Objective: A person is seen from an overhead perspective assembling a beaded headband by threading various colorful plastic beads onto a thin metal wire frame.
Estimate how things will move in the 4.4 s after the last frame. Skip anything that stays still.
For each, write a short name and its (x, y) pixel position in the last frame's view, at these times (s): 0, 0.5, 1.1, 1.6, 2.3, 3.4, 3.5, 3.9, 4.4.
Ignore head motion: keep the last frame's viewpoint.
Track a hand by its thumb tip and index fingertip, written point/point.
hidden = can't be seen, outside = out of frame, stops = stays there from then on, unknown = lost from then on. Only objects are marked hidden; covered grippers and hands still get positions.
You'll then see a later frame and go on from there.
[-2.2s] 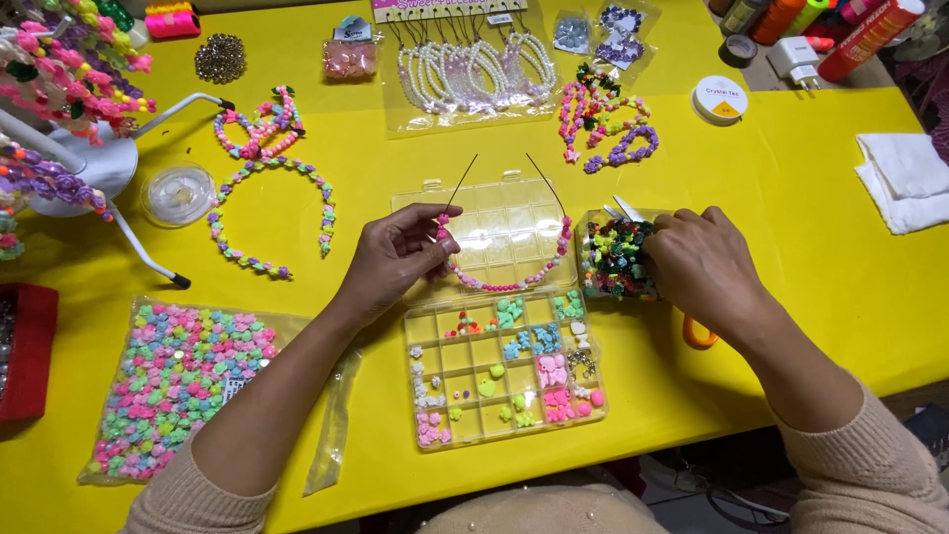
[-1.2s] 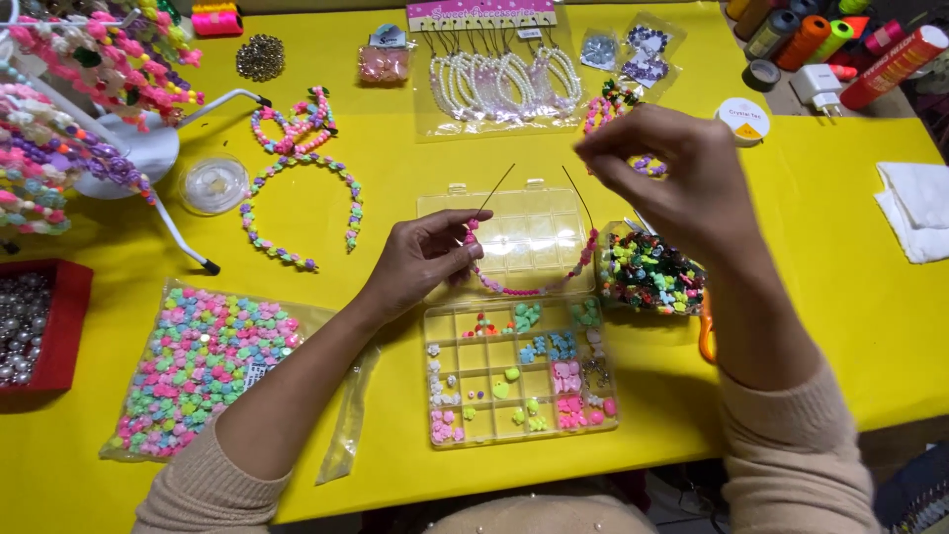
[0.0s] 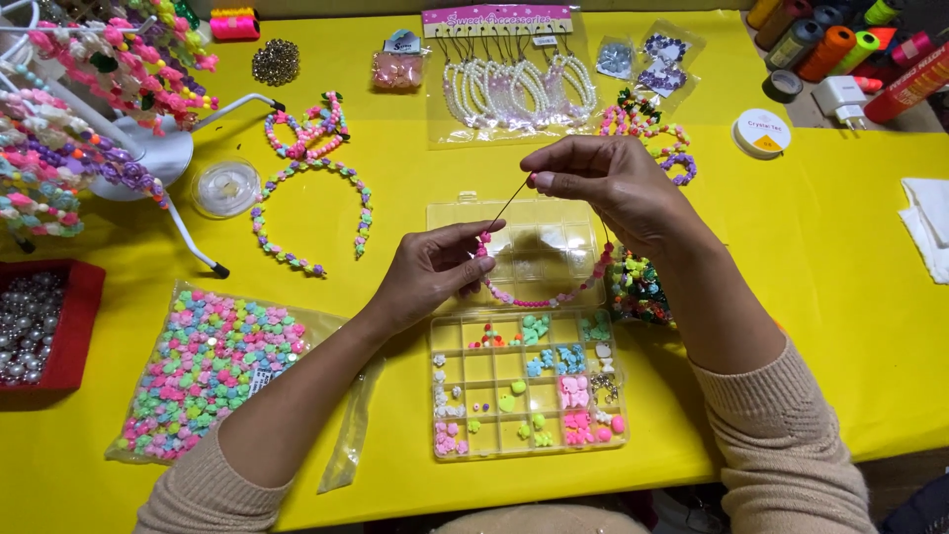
right hand: (536, 186)/(526, 166) (536, 185)/(529, 168) (532, 187)/(527, 168) (523, 202)/(516, 178) (640, 146)/(634, 114) (706, 274)/(689, 269) (693, 274)/(673, 266) (678, 281)/(673, 274) (708, 285)/(677, 264)

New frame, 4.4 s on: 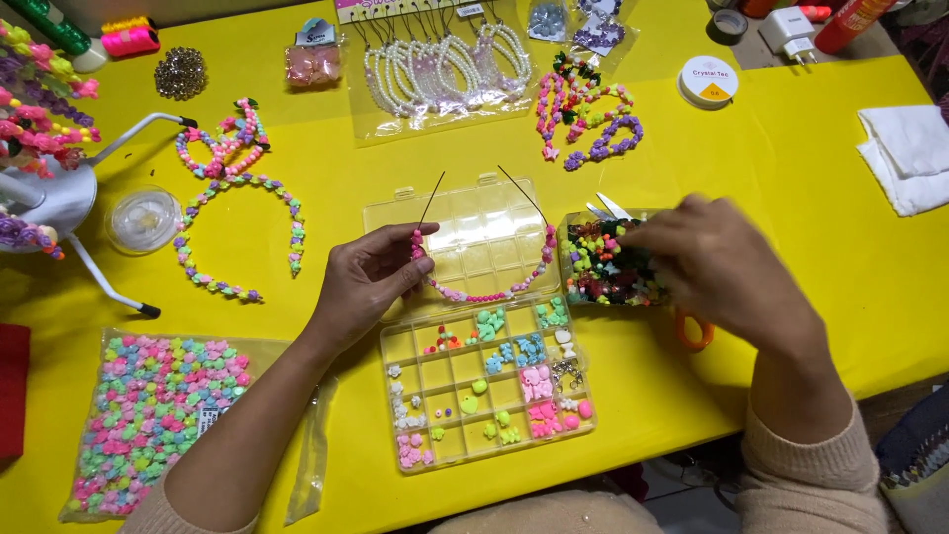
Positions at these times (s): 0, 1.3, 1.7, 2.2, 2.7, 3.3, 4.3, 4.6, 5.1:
small dark red bead: hidden hidden hidden hidden hidden hidden (506, 158) (505, 158) (514, 178)
right hand: (660, 259)/(625, 241) (674, 250)/(661, 254) (660, 245)/(630, 238) (647, 281)/(625, 276) (629, 274)/(624, 266) (638, 275)/(628, 267) (518, 157)/(506, 139) (518, 153)/(503, 136) (514, 160)/(499, 146)

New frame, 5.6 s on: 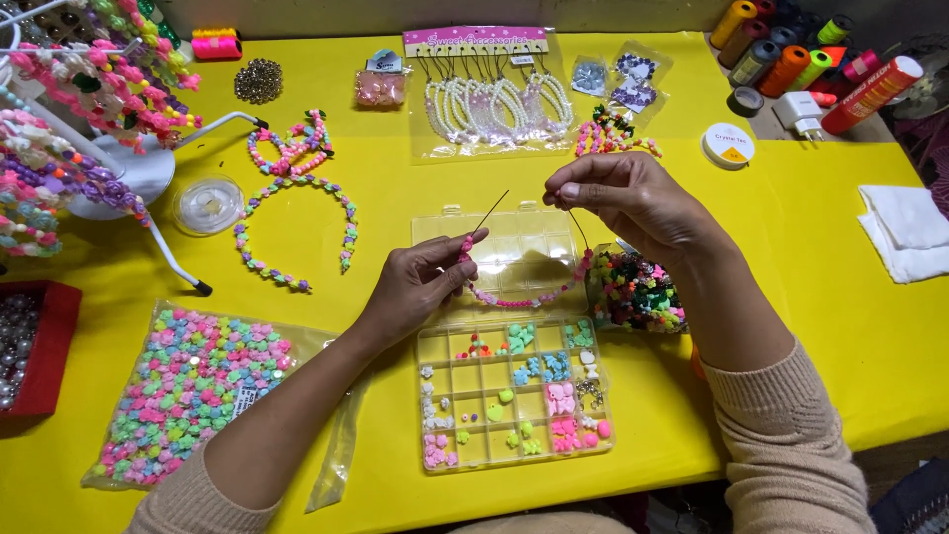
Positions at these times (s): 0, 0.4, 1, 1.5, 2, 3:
pink beaded wire headband: (523, 304) (525, 307) (531, 311) (529, 304) (519, 276) (513, 228)
small dark red bead: (562, 203) (562, 208) (585, 248) hidden hidden hidden
left hand: (476, 266)/(484, 232) (475, 266)/(483, 234) (474, 266)/(483, 242) (476, 275)/(479, 244) (471, 254)/(473, 238) (456, 335)/(463, 329)
right hand: (565, 195)/(551, 181) (566, 210)/(546, 176) (586, 252)/(585, 251) (583, 219)/(574, 220) (578, 206)/(572, 205) (594, 294)/(587, 288)

